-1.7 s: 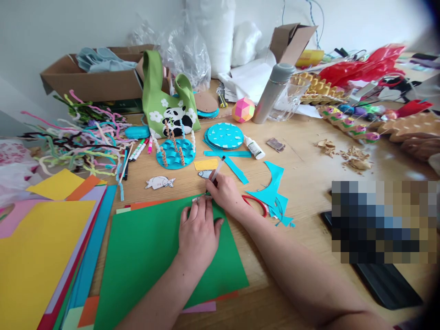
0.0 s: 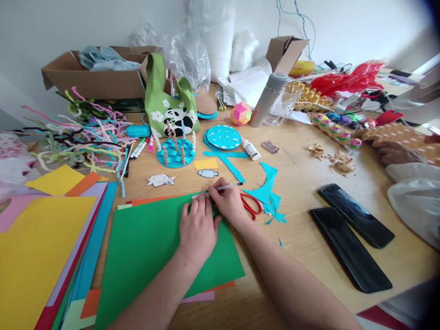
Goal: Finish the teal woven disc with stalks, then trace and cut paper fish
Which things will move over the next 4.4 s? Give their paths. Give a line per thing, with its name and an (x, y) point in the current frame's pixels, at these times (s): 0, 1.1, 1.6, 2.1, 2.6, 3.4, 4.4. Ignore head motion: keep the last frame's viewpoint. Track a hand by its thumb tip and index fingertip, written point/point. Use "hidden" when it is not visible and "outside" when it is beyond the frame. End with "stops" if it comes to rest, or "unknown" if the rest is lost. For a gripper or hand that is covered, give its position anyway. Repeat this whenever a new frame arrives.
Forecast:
white pen with black end: (225, 187) (226, 188) (226, 184) (224, 181) (226, 179) (228, 177) (228, 177)

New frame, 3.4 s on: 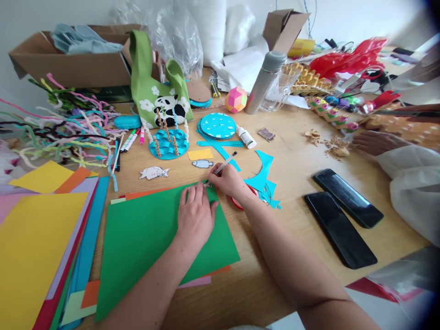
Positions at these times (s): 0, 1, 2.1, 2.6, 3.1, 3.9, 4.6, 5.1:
white pen with black end: (222, 167) (222, 166) (224, 165) (228, 171) (229, 172) (230, 174) stops
right hand: (210, 177)/(211, 178) (210, 178)/(211, 178) (215, 176)/(215, 177) (216, 178)/(217, 179) (217, 178)/(218, 179) (218, 180)/(220, 181) stops

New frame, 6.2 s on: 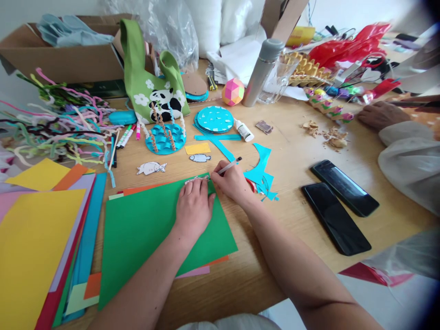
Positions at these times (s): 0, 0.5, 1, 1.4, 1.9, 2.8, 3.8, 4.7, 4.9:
white pen with black end: (225, 168) (225, 168) (224, 172) (219, 176) (218, 176) (216, 174) (214, 176) (218, 172) (217, 172)
left hand: (213, 194)/(208, 180) (212, 195)/(208, 181) (212, 195)/(208, 181) (208, 195)/(208, 178) (187, 193)/(194, 169) (186, 192)/(196, 176) (188, 191)/(197, 180) (191, 193)/(202, 184) (191, 192)/(202, 183)
right hand: (215, 175)/(216, 177) (214, 176)/(216, 177) (212, 166)/(209, 171) (210, 170)/(208, 175) (210, 172)/(207, 174) (204, 181)/(205, 183) (203, 182)/(204, 185) (207, 179)/(208, 181) (206, 180)/(208, 181)

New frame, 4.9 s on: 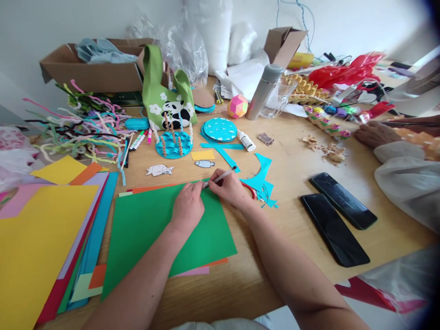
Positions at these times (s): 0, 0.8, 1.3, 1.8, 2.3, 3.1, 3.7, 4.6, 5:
white pen with black end: (221, 177) (222, 176) (223, 174) (222, 176) (222, 176) (223, 175) (225, 174) (227, 171) (228, 170)
left hand: (195, 194)/(206, 186) (196, 193)/(208, 186) (198, 193)/(208, 187) (198, 196)/(208, 187) (199, 197)/(207, 187) (204, 197)/(209, 185) stops
right hand: (210, 184)/(212, 184) (212, 182)/(214, 183) (212, 181)/(215, 183) (213, 180)/(214, 182) (214, 180)/(215, 182) (215, 180)/(218, 182) stops

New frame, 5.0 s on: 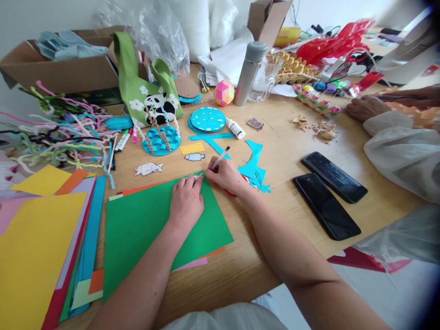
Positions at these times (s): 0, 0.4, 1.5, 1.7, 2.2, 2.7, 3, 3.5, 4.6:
white pen with black end: (218, 160) (218, 161) (219, 162) (218, 165) (207, 174) (201, 179) (201, 179) (203, 179) (205, 177)
left hand: (197, 192)/(202, 178) (197, 192)/(203, 178) (195, 193)/(200, 172) (186, 192)/(192, 165) (180, 192)/(186, 162) (180, 190)/(185, 163) (180, 190)/(184, 166) (180, 191)/(188, 169) (186, 184)/(191, 174)
right hand: (207, 172)/(210, 173) (208, 171)/(211, 173) (205, 169)/(204, 169) (205, 170)/(204, 172) (196, 183)/(196, 183) (193, 185)/(190, 184) (193, 185)/(189, 186) (197, 185)/(194, 185) (198, 185)/(196, 184)

